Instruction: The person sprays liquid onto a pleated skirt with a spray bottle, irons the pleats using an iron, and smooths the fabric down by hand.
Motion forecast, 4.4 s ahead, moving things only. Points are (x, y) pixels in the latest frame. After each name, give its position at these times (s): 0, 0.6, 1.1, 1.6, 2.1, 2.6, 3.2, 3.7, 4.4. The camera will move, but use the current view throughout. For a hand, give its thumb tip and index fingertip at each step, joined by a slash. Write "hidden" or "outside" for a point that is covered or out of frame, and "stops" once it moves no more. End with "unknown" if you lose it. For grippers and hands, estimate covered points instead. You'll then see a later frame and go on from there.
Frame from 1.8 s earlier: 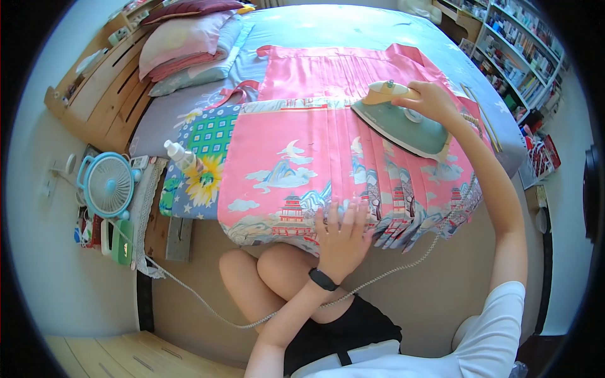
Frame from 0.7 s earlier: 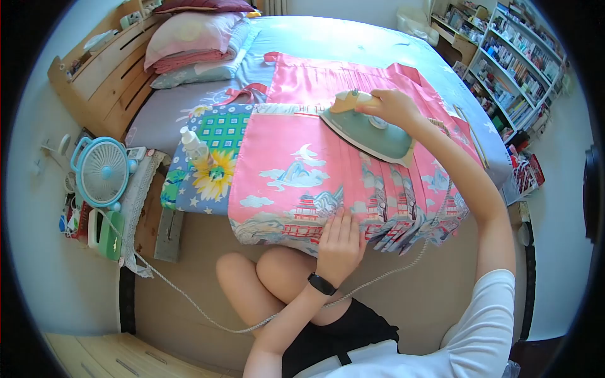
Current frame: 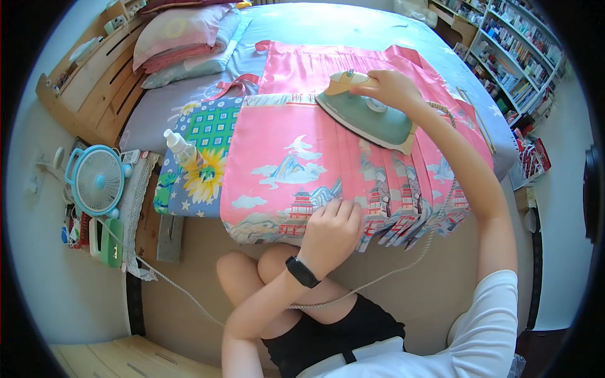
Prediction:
left hand: (359, 222)/(356, 209) (357, 217)/(349, 209) (347, 198)/(334, 173) (349, 236)/(344, 223) (357, 253)/(352, 234) (365, 241)/(367, 222) (367, 278)/(365, 270) (326, 250)/(311, 254) (328, 265)/(325, 270)
right hand: (353, 93)/(370, 85) (353, 92)/(370, 81) (356, 109)/(357, 88) (354, 108)/(361, 90) (354, 108)/(360, 88) (357, 106)/(360, 85) (355, 107)/(364, 88) (353, 109)/(361, 85) (352, 106)/(359, 84)

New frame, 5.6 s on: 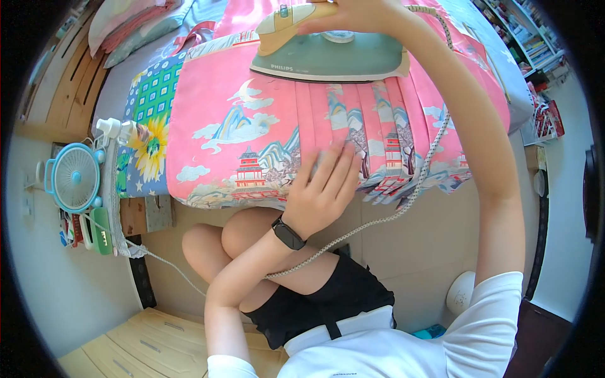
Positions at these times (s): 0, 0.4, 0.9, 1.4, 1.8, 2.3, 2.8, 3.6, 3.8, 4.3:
green and cream iron: (331, 49) (329, 54) (351, 45) (394, 129) (392, 129) (387, 124) (387, 130) (378, 130) (379, 129) (378, 112)
left hand: (349, 178)/(352, 154) (355, 178)/(358, 163) (347, 201)/(354, 177) (356, 231)/(365, 218) (324, 199)/(317, 184) (332, 198)/(326, 181) (335, 198)/(325, 190) outside outside outside
right hand: (303, 32)/(317, 12) (305, 39)/(310, 16) (338, 29)/(354, 0) (414, 127)/(401, 81) (418, 129)/(407, 83) (400, 123)/(393, 80) (404, 133)/(395, 85) (407, 135)/(396, 85) (407, 133)/(398, 85) (396, 109)/(400, 70)

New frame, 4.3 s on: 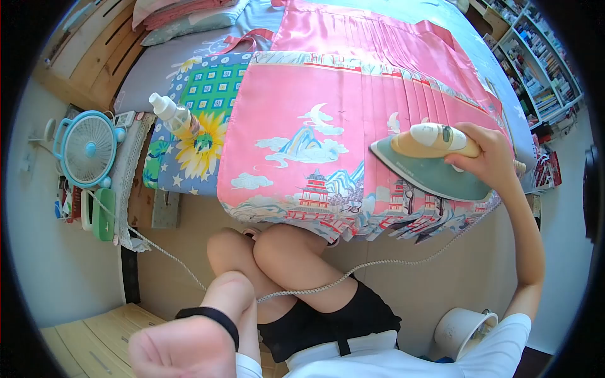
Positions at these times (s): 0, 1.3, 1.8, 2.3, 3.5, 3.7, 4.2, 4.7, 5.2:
green and cream iron: (433, 163) hidden hidden hidden (481, 150) (482, 153) (482, 152) (466, 129) (452, 142)

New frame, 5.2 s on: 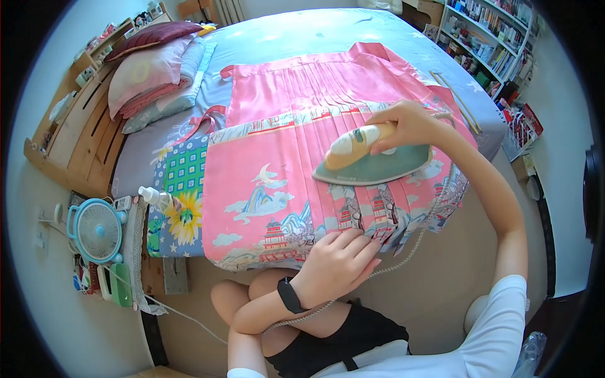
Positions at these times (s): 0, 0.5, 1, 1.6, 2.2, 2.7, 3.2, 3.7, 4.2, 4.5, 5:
green and cream iron: (372, 158) (362, 165) (353, 162) (363, 144) (367, 143) stops
small spray bottle with white nozzle: (160, 200) (160, 200) (160, 200) (160, 200) (160, 200) (160, 200) (160, 200) (160, 200) (154, 196) (206, 149) (329, 181)
left hand: (371, 260)/(373, 242) (333, 232)/(319, 219) (333, 233)/(320, 222) (330, 229)/(319, 214) (308, 206)/(294, 180) (297, 213)/(292, 181) (295, 208)/(286, 185) (291, 211)/(283, 190) (298, 217)/(284, 187) (295, 215)/(288, 191) (289, 212)/(285, 189)
right hand: (374, 150)/(370, 125) (361, 154)/(358, 127) (350, 156)/(348, 128) (356, 132)/(363, 109) (358, 128)/(371, 110) (357, 126)/(373, 114) (356, 125)/(370, 109) (274, 110)/(264, 78) (152, 207)/(144, 161) (189, 134)/(200, 100) (316, 181)/(304, 152)

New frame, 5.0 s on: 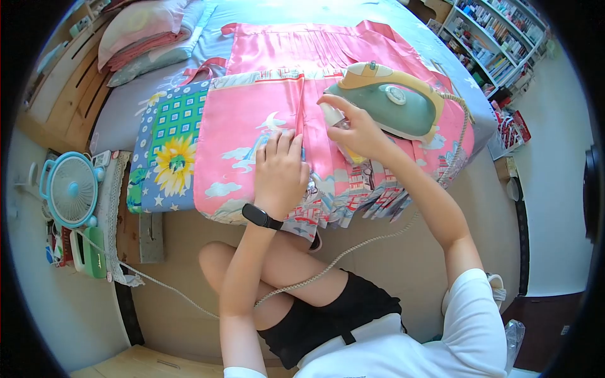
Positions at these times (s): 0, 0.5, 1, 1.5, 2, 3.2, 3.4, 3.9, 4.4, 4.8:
green and cream iron: (386, 102) (386, 102) (386, 102) (386, 102) (386, 102) (381, 112) (372, 113) (368, 114) stops
small spray bottle with white nozzle: (343, 134) (344, 131) (344, 134) (345, 115) (147, 151) stops
right hand: (332, 131)/(322, 101) (329, 129)/(325, 102) (331, 127)/(334, 100) (324, 108)/(330, 80) (133, 163)/(136, 130) (381, 97)/(370, 66) (372, 104)/(361, 71) (368, 101)/(362, 75) stops

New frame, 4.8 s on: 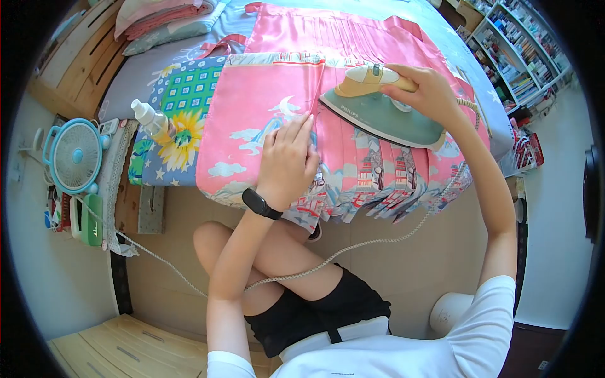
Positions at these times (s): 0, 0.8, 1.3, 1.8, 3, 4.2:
green and cream iron: (384, 110) (378, 114) (380, 112) (384, 111) (383, 108) (365, 117)
right hand: (386, 96)/(387, 70) (385, 95)/(385, 71) (386, 95)/(383, 71) (384, 101)/(382, 73) (381, 95)/(387, 73) (362, 68)/(367, 54)

